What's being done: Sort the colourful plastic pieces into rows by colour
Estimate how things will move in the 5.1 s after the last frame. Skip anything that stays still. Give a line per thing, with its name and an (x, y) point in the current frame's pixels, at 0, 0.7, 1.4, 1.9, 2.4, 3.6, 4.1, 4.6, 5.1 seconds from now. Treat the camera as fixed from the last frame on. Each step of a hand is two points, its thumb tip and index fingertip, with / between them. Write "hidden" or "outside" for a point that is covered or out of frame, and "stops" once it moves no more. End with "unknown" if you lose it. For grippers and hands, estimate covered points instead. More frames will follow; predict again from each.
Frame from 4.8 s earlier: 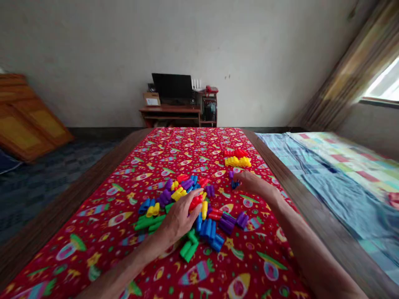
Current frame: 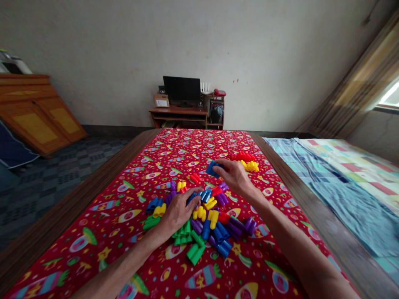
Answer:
blue plastic piece: (213, 169) (253, 190) stops
blue plastic piece: (206, 196) (206, 196) (217, 198) (261, 188) hidden (261, 190) stops
green plastic piece: hidden hidden hidden hidden hidden (234, 219) (239, 199) hidden hidden
purple plastic piece: (250, 226) (250, 226) (250, 226) (250, 226) (250, 226) (250, 226) (245, 219) (243, 231) (241, 242)
left hand: (201, 195)/(204, 193) (198, 198)/(200, 180) (210, 205)/(212, 189) (210, 214)/(222, 214) (210, 214)/(222, 214) (228, 248)/(236, 229) (240, 247)/(239, 241) (246, 237)/(247, 230) (223, 225)/(225, 221)
right hand: (214, 169)/(211, 170) (253, 185)/(252, 189) (219, 203)/(214, 191) (265, 191)/(256, 188) unknown

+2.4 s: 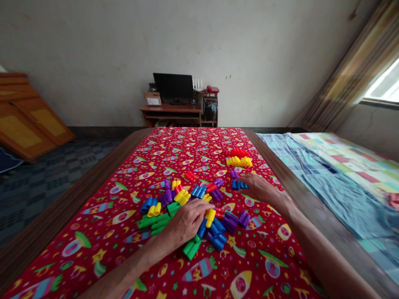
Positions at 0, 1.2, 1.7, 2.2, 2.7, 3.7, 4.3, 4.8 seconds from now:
green plastic piece: hidden (228, 213) (232, 194) hidden hidden (239, 201) stops
green plastic piece: hidden hidden hidden hidden hidden (202, 205) (251, 203) (248, 201)
purple plastic piece: (244, 218) (244, 218) (238, 213) (236, 224) (234, 235) (234, 235) (234, 235) (227, 207)
left hand: (205, 211)/(216, 209) (222, 241)/(230, 222) (234, 240)/(233, 234) (240, 230)/(241, 223) (216, 220)/(219, 216) (182, 192)/(186, 187) (209, 214)/(216, 200) (227, 227)/(233, 214)

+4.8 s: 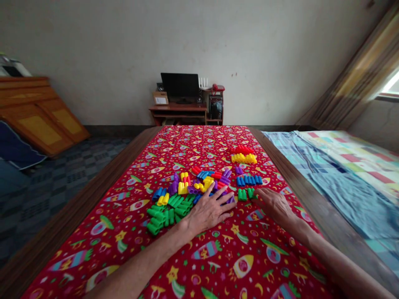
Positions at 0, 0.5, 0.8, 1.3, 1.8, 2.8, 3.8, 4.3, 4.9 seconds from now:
green plastic piece: (198, 228) (198, 228) (201, 219) (203, 210) (251, 181) (260, 195) stops
purple plastic piece: (227, 174) (227, 174) (227, 174) (227, 174) (227, 174) (227, 174) (245, 165) (244, 170) hidden
left hand: (232, 217)/(237, 206) (178, 224)/(175, 195) (188, 209)/(185, 185) (188, 178)/(190, 169) (224, 202)/(229, 190) (218, 199)/(222, 192) stops
right hand: (256, 198)/(256, 200) (214, 233)/(207, 223) (196, 218)/(193, 213) (209, 219)/(202, 217) (256, 187)/(253, 190) (262, 196)/(257, 194) (243, 164)/(245, 163) (247, 172)/(241, 170) (240, 173)/(238, 168)

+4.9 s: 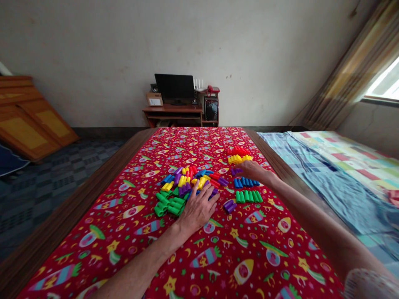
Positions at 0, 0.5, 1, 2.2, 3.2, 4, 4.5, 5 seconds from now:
purple plastic piece: (223, 182) (223, 182) (221, 188) (233, 173) (240, 169) (246, 171) stops
right hand: (238, 175)/(235, 170) (224, 180)/(228, 179) (225, 189)/(216, 191) (231, 181)/(226, 170) (240, 181)/(238, 179) (245, 180)/(244, 178) (245, 186)/(240, 183) unknown

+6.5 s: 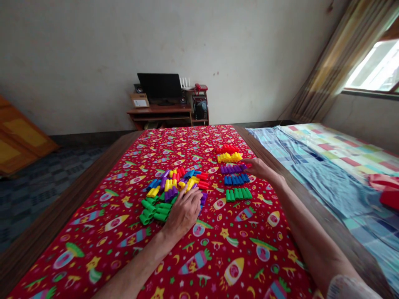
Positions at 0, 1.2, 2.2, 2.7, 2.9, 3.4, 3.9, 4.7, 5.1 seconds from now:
yellow plastic piece: (193, 181) (193, 175) (234, 150) (234, 153) stops
left hand: (198, 201)/(204, 197) (189, 194)/(194, 189) (187, 187)/(186, 181) (187, 189)/(190, 186) (188, 190)/(191, 187) (188, 192)/(192, 190) (188, 192)/(192, 192) stops
right hand: (246, 169)/(240, 163) (198, 177)/(195, 178) (237, 153)/(231, 145) (236, 155)/(230, 149) (237, 152)/(233, 145) (233, 150)/(235, 148) (233, 153)/(232, 151) (235, 156)/(234, 157) (237, 154)/(236, 153)

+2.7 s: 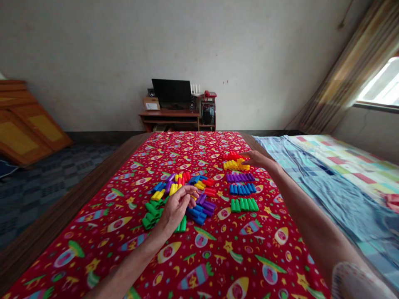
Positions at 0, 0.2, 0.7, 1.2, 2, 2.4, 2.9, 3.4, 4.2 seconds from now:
left hand: (193, 196)/(196, 192) (193, 196)/(196, 193) (194, 198)/(197, 196) (194, 198)/(197, 199) (194, 200)/(198, 201) stops
right hand: (243, 163)/(237, 156) (244, 160)/(240, 153) (240, 157)/(242, 156) (240, 161)/(239, 158) (242, 164)/(240, 165) (244, 162)/(243, 161) (248, 168)/(246, 161) (245, 166)/(242, 158) (244, 165)/(239, 161)

